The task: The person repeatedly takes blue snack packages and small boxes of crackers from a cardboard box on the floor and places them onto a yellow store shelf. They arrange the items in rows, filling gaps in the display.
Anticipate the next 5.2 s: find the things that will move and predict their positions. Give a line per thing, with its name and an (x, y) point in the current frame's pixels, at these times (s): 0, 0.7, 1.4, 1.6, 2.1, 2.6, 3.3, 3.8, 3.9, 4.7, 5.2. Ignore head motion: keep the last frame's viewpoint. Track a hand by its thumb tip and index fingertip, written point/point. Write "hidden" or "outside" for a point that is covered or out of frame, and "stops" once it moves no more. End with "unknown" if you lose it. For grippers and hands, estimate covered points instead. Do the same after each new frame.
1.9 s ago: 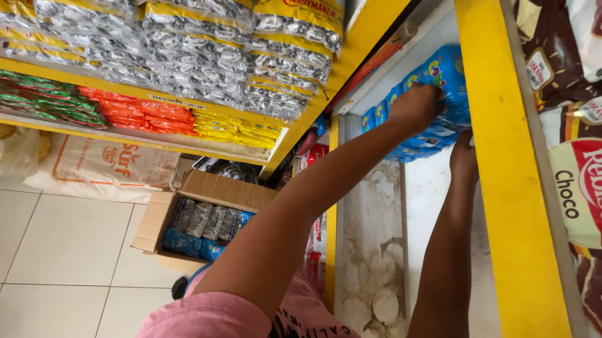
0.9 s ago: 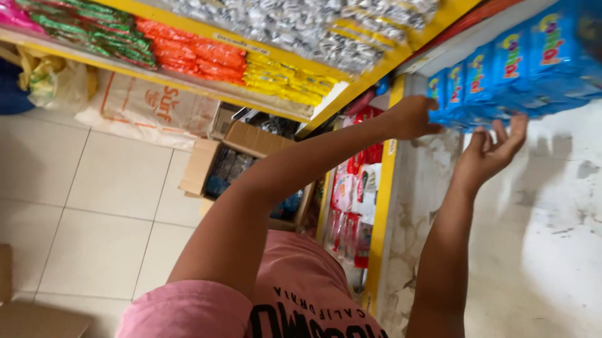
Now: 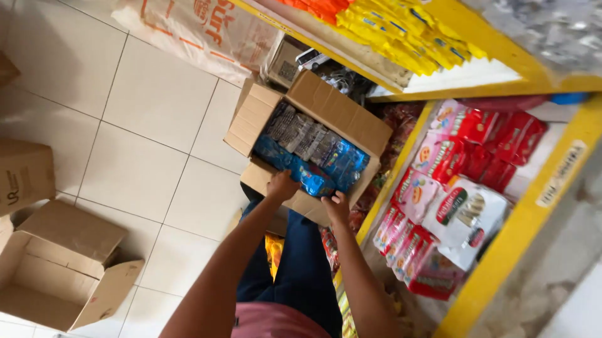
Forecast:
blue Combi snack pack: (313, 178) (311, 176) (314, 178) (315, 182) (355, 221) outside hidden hidden outside outside outside
left hand: (302, 184)/(291, 173) (302, 181)/(289, 165) (302, 191)/(292, 176) (300, 197)/(290, 180) (316, 234)/(306, 195) outside/(575, 319) unknown
right hand: (323, 196)/(336, 189) (314, 192)/(329, 184) (326, 203)/(330, 189) (328, 207)/(334, 191) (357, 235)/(382, 211) (560, 314)/outside outside outside outside outside outside

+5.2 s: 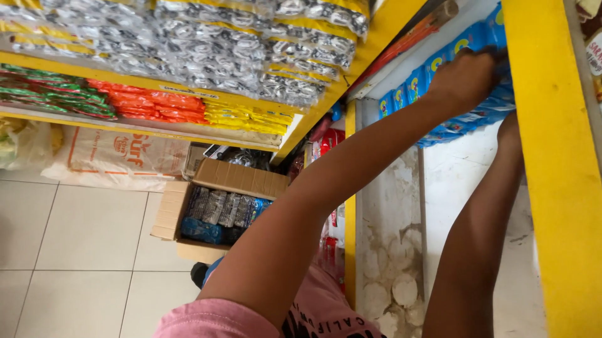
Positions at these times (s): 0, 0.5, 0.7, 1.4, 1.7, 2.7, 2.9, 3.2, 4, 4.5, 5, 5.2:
blue Combi snack pack: (499, 33) (597, 157) stops
blue Combi snack pack: (202, 230) (202, 230) (202, 230) (202, 230) (212, 236) (226, 247) (225, 244) (216, 246) (223, 256) (329, 257) (398, 193) (394, 184)
left hand: (497, 76)/(505, 50) (445, 127)/(445, 94) (374, 166)/(375, 141) (214, 241)/(208, 236) (215, 242)/(203, 237) (221, 247)/(211, 242) (220, 245)/(209, 241) (213, 253)/(203, 248) (215, 291)/(209, 274) (319, 279)/(313, 288) (397, 220)/(408, 225) (392, 208)/(402, 212)
right hand: (524, 104)/(539, 96) (477, 143)/(515, 124) (408, 164)/(434, 146) (253, 249)/(260, 238) (245, 257)/(248, 250) (253, 248)/(256, 252) (252, 248)/(254, 252) (249, 251)/(248, 258) (265, 259)/(277, 246) (360, 227)/(373, 214) (395, 156)/(404, 148) (391, 149)/(400, 135)

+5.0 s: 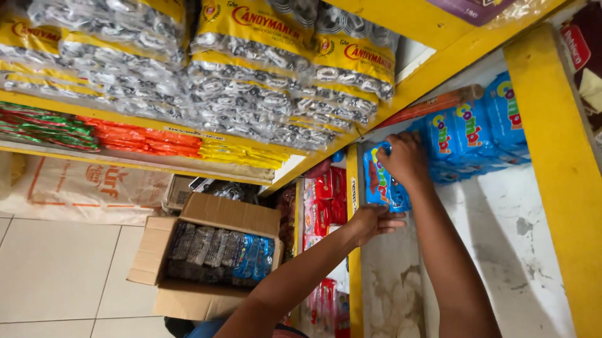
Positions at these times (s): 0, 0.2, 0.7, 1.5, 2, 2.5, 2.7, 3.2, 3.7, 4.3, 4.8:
blue Combi snack pack: (386, 178) (382, 173) (373, 168) (380, 160) (378, 159) (377, 158) (377, 160) (373, 158) (379, 165) stops
blue Combi snack pack: (246, 256) (246, 256) (246, 256) (246, 256) (246, 256) (246, 256) (246, 256) (246, 256) (246, 256) (246, 256) (268, 256)
left hand: (386, 205)/(396, 209) (381, 196)/(390, 200) (376, 194)/(384, 197) (372, 191)/(381, 196) (375, 154)/(369, 139) (373, 156)/(368, 134) (369, 157)/(374, 140) (363, 154)/(364, 146) (264, 222)/(269, 215) (273, 290)/(271, 288) (271, 276)/(266, 274)
right hand: (381, 148)/(388, 142) (377, 144)/(384, 132) (375, 139)/(398, 123) (378, 168)/(388, 147) (356, 191)/(388, 183) (355, 184)/(384, 178) (352, 187)/(376, 185) (348, 186)/(376, 179) (323, 235)/(344, 219) (286, 270)/(290, 258) (275, 245)/(276, 230)

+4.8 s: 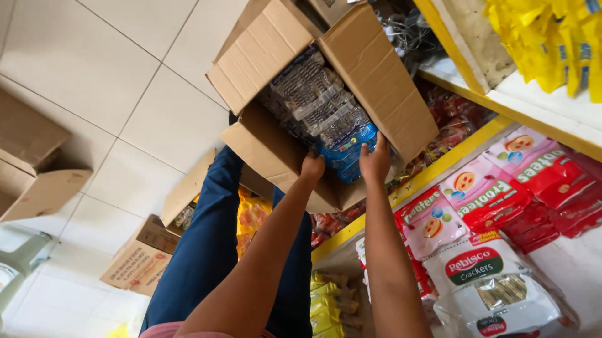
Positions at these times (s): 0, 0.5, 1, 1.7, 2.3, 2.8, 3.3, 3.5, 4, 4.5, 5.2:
blue Combi snack pack: (346, 152) (347, 148) (353, 161) (442, 336) outside outside outside outside outside outside outside
left hand: (323, 154)/(317, 145) (328, 149)/(319, 151) (336, 184)/(335, 188) (369, 271)/(369, 273) outside outside outside outside outside outside outside
right hand: (363, 143)/(381, 127) (369, 136)/(374, 136) (383, 165)/(389, 164) (490, 292)/(497, 287) outside unknown

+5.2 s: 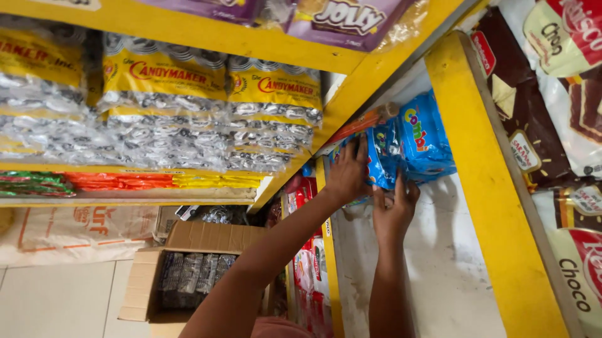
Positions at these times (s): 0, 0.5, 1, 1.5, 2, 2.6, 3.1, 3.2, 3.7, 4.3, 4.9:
blue Combi snack pack: (378, 156) (378, 146) (402, 171) stops
blue Combi snack pack: (257, 266) (257, 266) (257, 266) (257, 266) (271, 269) (274, 272) (272, 276) (273, 282) (273, 306) (312, 290) (479, 221)
left hand: (377, 190)/(361, 133) (372, 197)/(349, 146) (293, 273)/(285, 256) (281, 311)/(274, 305) (289, 299)/(286, 289) (294, 303)/(294, 295) (289, 299)/(291, 294) (290, 301)/(284, 302) (291, 318)/(291, 325) (317, 291)/(315, 289) (452, 237)/(422, 185)
right hand: (376, 188)/(399, 169) (372, 196)/(407, 175) (306, 262)/(321, 241) (291, 301)/(300, 285) (288, 296)/(297, 285) (285, 299)/(303, 290) (287, 294)/(296, 287) (292, 298)/(302, 290) (303, 319)/(306, 301) (327, 304)/(345, 284) (470, 246)/(517, 239)

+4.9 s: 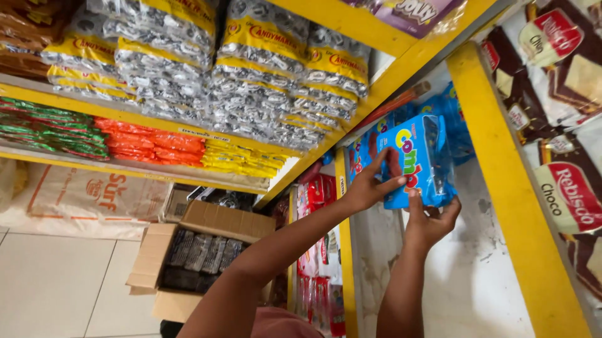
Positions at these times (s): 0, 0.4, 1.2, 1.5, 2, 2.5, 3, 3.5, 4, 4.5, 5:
blue Combi snack pack: (417, 161) (428, 139) (431, 135) (432, 131) (429, 128) (429, 122) (418, 131) (414, 132) hidden hidden hidden
clear dark-striped cracker pack: (232, 255) (232, 255) (232, 255) (232, 255) (232, 255) (232, 255) (232, 255) (232, 255) (232, 255) (232, 255) (259, 253)
left hand: (400, 181)/(384, 150) (422, 153)/(404, 128) (426, 147)/(413, 110) (425, 145)/(415, 114) (423, 137)/(412, 111) (398, 175)/(393, 151) (385, 176)/(385, 163) (332, 211)/(334, 200) (252, 293)/(251, 288) (244, 290)/(242, 288) (252, 289)/(249, 282)
right hand: (412, 190)/(446, 187) (423, 160)/(460, 156) (419, 159)/(457, 161) (402, 165)/(445, 166) (401, 156)/(444, 153) (409, 168)/(422, 165) (402, 168)/(408, 168) (351, 213)/(361, 208) (264, 284)/(267, 281) (263, 291)/(262, 291) (260, 286)/(266, 283)

